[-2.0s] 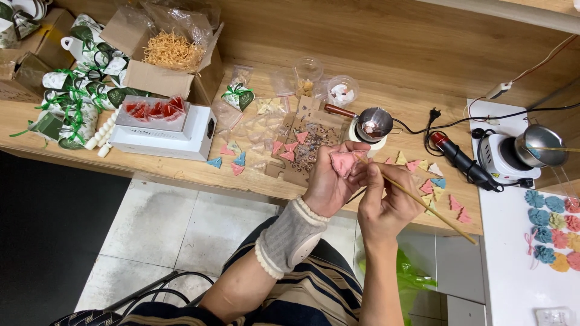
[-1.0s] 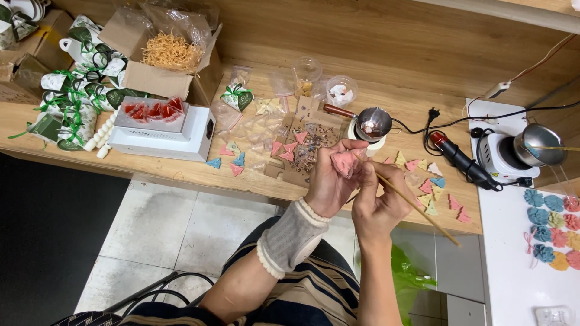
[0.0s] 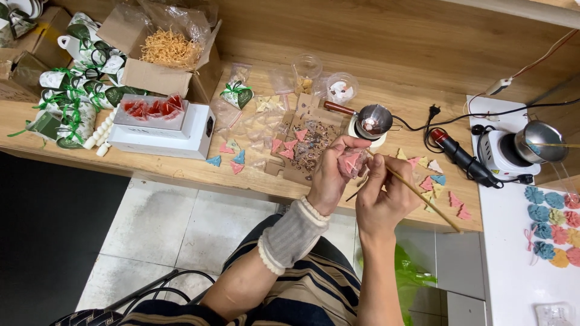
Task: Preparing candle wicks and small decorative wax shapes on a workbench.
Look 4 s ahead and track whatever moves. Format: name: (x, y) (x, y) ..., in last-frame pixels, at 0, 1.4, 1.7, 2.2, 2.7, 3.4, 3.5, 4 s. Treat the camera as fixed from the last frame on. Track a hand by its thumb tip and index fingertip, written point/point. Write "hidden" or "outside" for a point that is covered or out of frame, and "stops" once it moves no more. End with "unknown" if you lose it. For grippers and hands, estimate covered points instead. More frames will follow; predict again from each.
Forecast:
wooden skewer: (415, 191) (417, 179) (419, 182) (417, 182) (392, 172) (429, 174) (428, 171) (429, 169)
right hand: (380, 155)/(380, 160) (366, 161)/(367, 171) (367, 161)/(367, 170) (363, 163)/(366, 171) (349, 167)/(352, 171) (382, 158)/(380, 165) (384, 153)/(382, 167) (390, 147)/(386, 164)

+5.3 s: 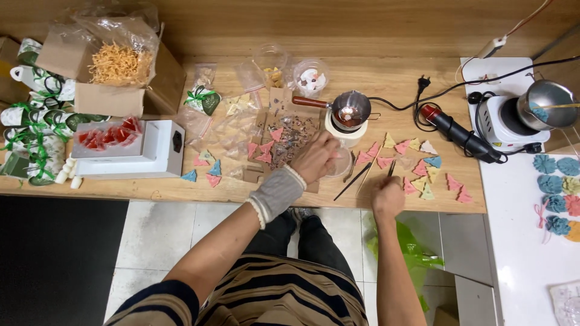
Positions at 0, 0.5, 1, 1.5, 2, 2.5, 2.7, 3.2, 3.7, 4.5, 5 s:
pink tree-shaped wax piece: hidden (333, 154) (338, 152) (340, 156) (342, 156) (341, 150) (341, 144) (335, 155) (343, 150) (342, 152) (341, 148)
black-and-white striped flat tool: hidden (355, 182) (387, 150) (364, 154) (392, 157) (360, 156) (391, 165) hidden hidden hidden hidden
left hand: (334, 160)/(339, 143) (332, 161)/(338, 142) (338, 161)/(340, 128) (339, 165)/(344, 124) (341, 163)/(344, 121) (341, 162)/(340, 122) (341, 153)/(336, 137) (326, 148)/(342, 159) (340, 145)/(344, 142) (338, 152)/(340, 147) (337, 147)/(338, 141)
right hand: (380, 182)/(387, 182) (346, 179)/(353, 183) (402, 162)/(402, 172) (387, 158)/(388, 170) (399, 160)/(392, 168) (382, 164)/(383, 177) (405, 176)/(398, 179) (362, 161)/(357, 158) (350, 154)/(350, 147) stops

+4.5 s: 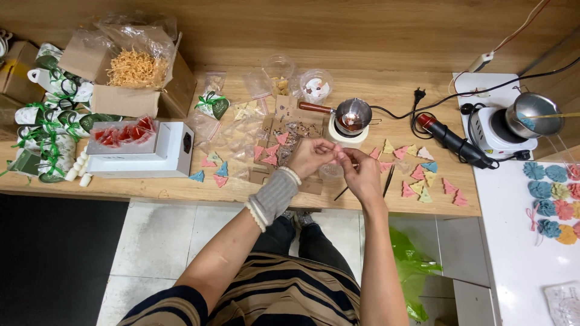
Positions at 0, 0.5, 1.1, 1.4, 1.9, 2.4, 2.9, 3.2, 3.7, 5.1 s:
pink tree-shaped wax piece: (338, 154) (337, 150) (342, 154) (341, 155) (343, 153) (350, 154) (343, 150) (339, 156) (329, 159) (338, 153)
small clear mold: (337, 155) (336, 152) (341, 153) (340, 153) (341, 151) (329, 141) (285, 165) hidden hidden hidden
left hand: (335, 154)/(336, 150) (333, 149)/(334, 144) (342, 146)/(338, 148) (340, 148)/(332, 146) (344, 158)/(345, 145) (334, 144)/(334, 134) (287, 170)/(284, 169) (304, 161)/(294, 149) (325, 150)/(334, 157) (334, 163)/(340, 149)
right hand: (344, 153)/(343, 150) (345, 152)/(343, 147) (347, 161)/(347, 147) (347, 161)/(346, 151) (342, 158)/(346, 158) (353, 157)/(354, 160) (346, 156)/(351, 159) (343, 161)/(349, 162) (339, 162)/(345, 159) (373, 153)/(371, 149)

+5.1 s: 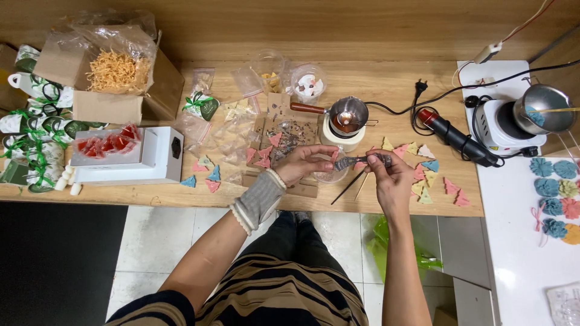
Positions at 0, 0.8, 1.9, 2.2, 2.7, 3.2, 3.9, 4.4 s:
left hand: (330, 167)/(337, 151) (332, 170)/(340, 154) (330, 164)/(335, 148) (330, 166)/(334, 148) (329, 165)/(334, 143) (325, 155)/(333, 143) (329, 160)/(337, 154) (329, 158)/(337, 154)

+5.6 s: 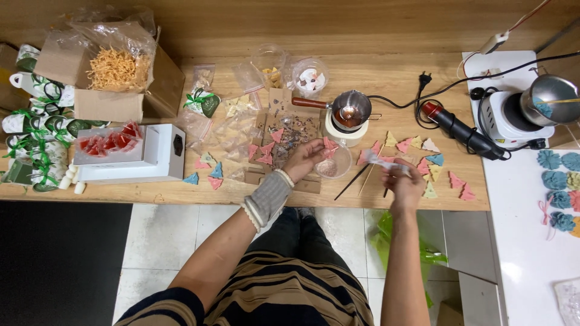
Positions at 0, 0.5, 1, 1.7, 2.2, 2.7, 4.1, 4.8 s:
thin black brush: (353, 182) (353, 182) (359, 183) (379, 160) (383, 167) (371, 167) (372, 152) (376, 156)
right hand: (395, 171)/(396, 160) (373, 186)/(368, 175) (346, 201)/(344, 194) (410, 154)/(406, 152) (403, 159)/(401, 159) (389, 158)/(387, 158) (404, 145)/(399, 146) (397, 144)/(395, 143)

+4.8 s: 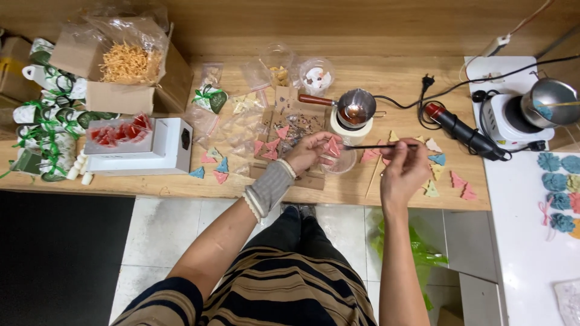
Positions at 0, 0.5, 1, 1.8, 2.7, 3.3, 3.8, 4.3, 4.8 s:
pink tree-shaped wax piece: (333, 146) (329, 144) (328, 156) hidden (333, 145) (337, 150) (282, 130) hidden hidden
thin black brush: (381, 147) (382, 151) (365, 144) (379, 154) (358, 162) (367, 160) (397, 166) (394, 186) hidden
left hand: (329, 144)/(339, 140) (326, 142)/(336, 138) (328, 145)/(339, 139) (325, 144)/(342, 131) (337, 129)/(345, 132) (342, 132)/(352, 135) (283, 111)/(295, 114) (286, 145)/(287, 136) (347, 124)/(351, 112)
right hand: (400, 141)/(398, 140) (404, 146)/(401, 147) (384, 136)/(385, 134) (377, 151)/(377, 150) (360, 166)/(358, 162) (368, 164)/(364, 162) (396, 169)/(394, 164) (401, 173)/(393, 178) (275, 223)/(276, 206)

